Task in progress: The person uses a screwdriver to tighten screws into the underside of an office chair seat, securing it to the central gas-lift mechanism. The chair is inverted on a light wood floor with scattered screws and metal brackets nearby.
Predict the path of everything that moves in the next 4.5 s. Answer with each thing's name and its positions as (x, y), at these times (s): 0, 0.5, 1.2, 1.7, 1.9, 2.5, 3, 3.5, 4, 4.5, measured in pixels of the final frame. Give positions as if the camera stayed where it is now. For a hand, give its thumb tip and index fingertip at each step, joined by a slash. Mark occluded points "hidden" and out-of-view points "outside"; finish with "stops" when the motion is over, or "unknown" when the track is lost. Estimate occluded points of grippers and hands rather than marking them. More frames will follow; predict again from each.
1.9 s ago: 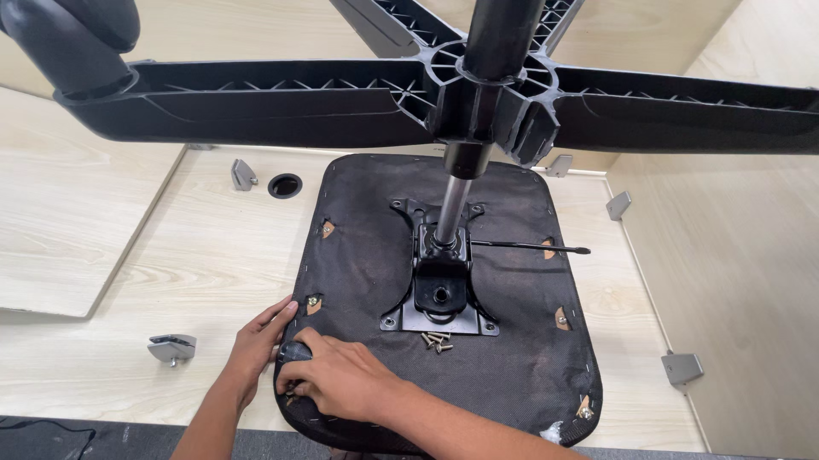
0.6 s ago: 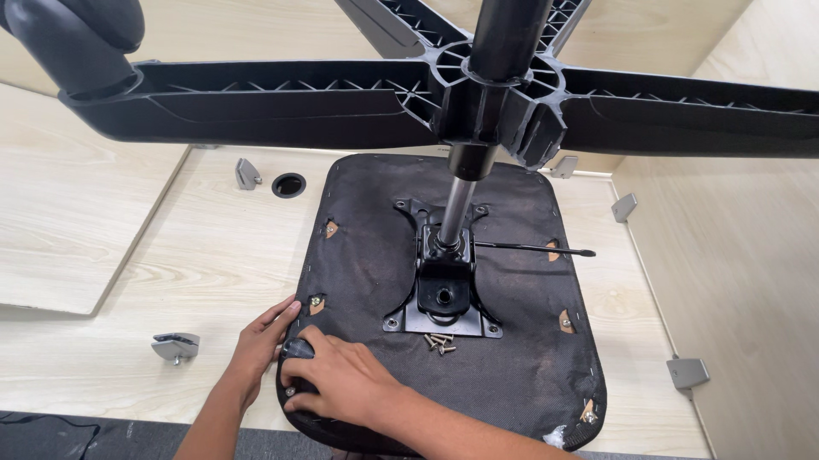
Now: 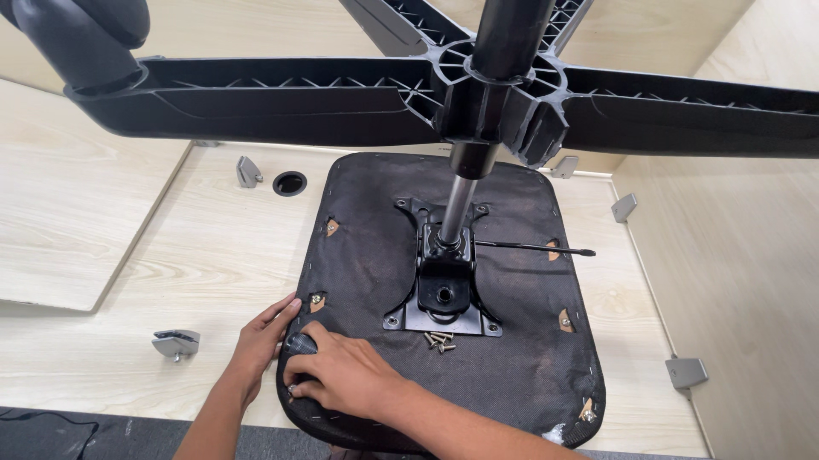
black-handled screwdriver: (301, 345) (301, 345) (311, 333) (366, 287) (381, 276) (407, 239) (403, 236) (368, 231) (343, 228) (331, 244)
brass-coloured screw: hidden hidden (299, 387) (337, 314) (361, 326) (434, 361) (432, 352) stops
left hand: (300, 304)/(301, 299) (299, 305)/(301, 300) (299, 306)/(301, 301) (320, 288)/(330, 300) (351, 296)/(358, 300) (433, 367)/(431, 357) (433, 357)/(432, 343) (319, 294)/(323, 294) (326, 307)/(304, 281) (322, 303)/(309, 284)
right hand: (291, 402)/(291, 384) (293, 397)/(290, 383) (292, 379)/(291, 370) (340, 304)/(345, 299) (358, 292)/(360, 285) (385, 246)/(387, 226) (384, 248)/(384, 218) (340, 242)/(340, 214) (332, 202)/(347, 180) (316, 234)/(328, 210)

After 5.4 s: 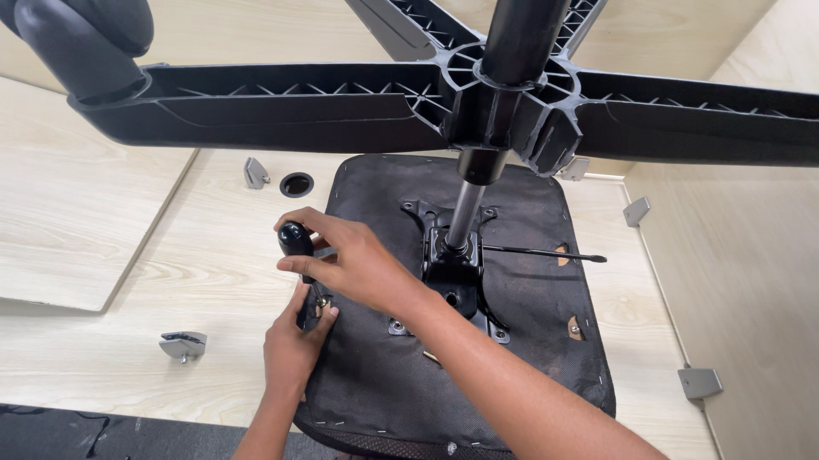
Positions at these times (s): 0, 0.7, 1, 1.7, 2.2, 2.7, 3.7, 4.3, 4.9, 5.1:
black-handled screwdriver: (301, 253) (306, 251) (304, 247) (311, 246) (313, 243) (307, 247) (310, 244) (305, 244) (310, 246) (316, 240)
left hand: (336, 311)/(306, 285) (316, 301)/(315, 286) (317, 297)/(319, 286) (350, 312)/(298, 267) (356, 325)/(299, 282) stops
right hand: (276, 267)/(278, 225) (291, 265)/(281, 232) (291, 262)/(274, 224) (292, 252)/(299, 217) (293, 255)/(295, 210) (293, 266)/(286, 219) (282, 252)/(291, 215) (288, 256)/(283, 214) (287, 263)/(291, 221) (303, 252)/(314, 212)

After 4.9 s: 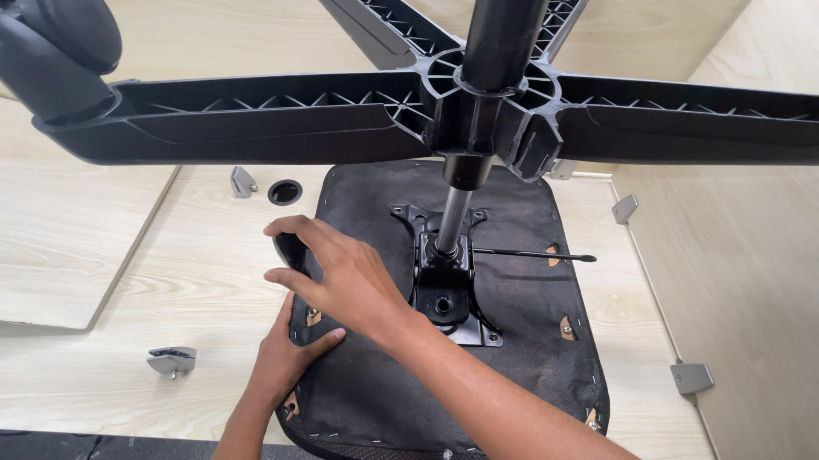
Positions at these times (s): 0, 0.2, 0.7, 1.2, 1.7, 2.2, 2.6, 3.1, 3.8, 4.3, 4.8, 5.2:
right hand: (270, 276)/(273, 233) (288, 264)/(299, 223) (283, 268)/(280, 229) (281, 260)/(292, 220) (278, 266)/(277, 231) (282, 257)/(299, 217) (282, 256)/(269, 216) (271, 271)/(278, 229) (287, 261)/(268, 222) (261, 280)/(271, 233) (277, 263)/(282, 225) (279, 265)/(286, 228)

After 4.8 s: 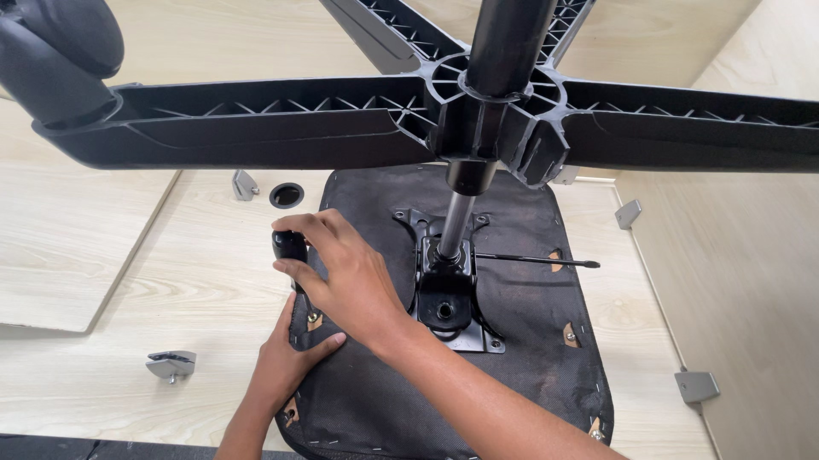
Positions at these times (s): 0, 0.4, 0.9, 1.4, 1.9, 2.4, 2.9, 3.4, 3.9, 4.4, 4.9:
right hand: (279, 267)/(284, 228) (281, 269)/(287, 232) (284, 256)/(286, 224) (278, 270)/(283, 233) (284, 260)/(285, 225) (289, 259)/(297, 225) (276, 271)/(279, 224) (280, 264)/(294, 236) (279, 270)/(266, 218) (285, 271)/(273, 227) (281, 269)/(275, 225)

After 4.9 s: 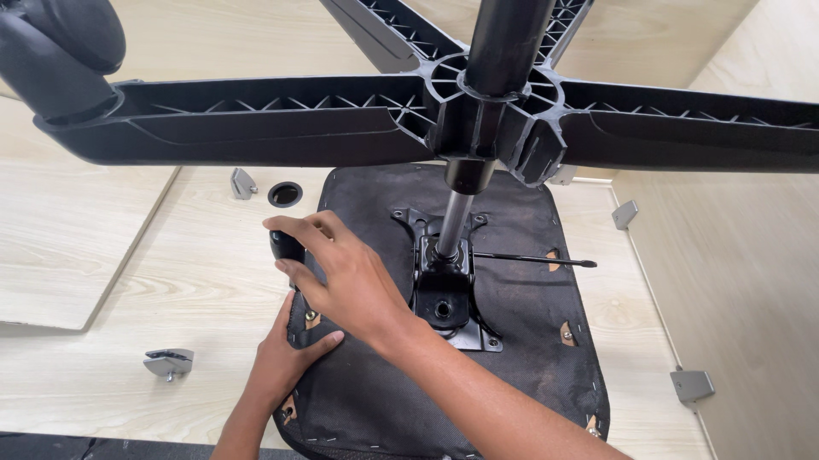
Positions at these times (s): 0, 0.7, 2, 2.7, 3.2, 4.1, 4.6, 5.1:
right hand: (281, 268)/(274, 224) (278, 265)/(286, 232) (278, 261)/(294, 224) (269, 267)/(270, 231) (278, 255)/(270, 221) (270, 271)/(274, 227) (284, 257)/(298, 225) (278, 255)/(270, 218)

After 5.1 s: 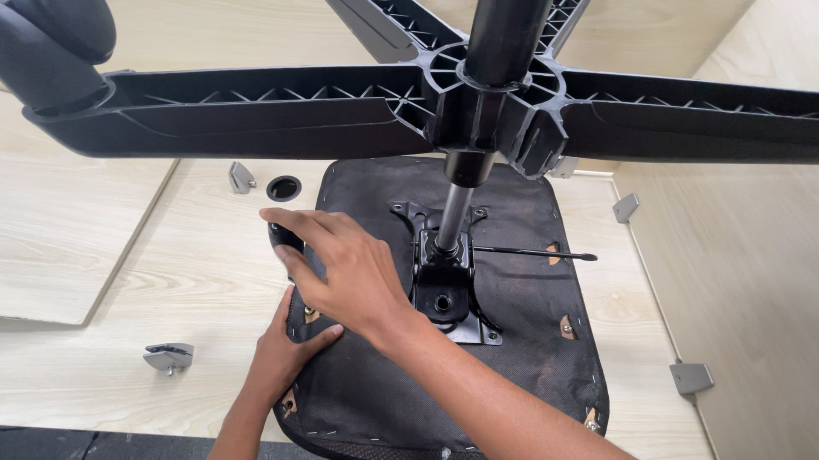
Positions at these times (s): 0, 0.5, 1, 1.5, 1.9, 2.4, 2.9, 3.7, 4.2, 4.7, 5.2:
right hand: (277, 251)/(269, 213) (274, 251)/(284, 226) (287, 247)/(273, 209) (283, 249)/(280, 210) (274, 257)/(262, 214) (282, 256)/(265, 225) (269, 264)/(271, 226) (277, 264)/(285, 223) (281, 260)/(284, 223) (270, 261)/(287, 214) (278, 265)/(278, 226)

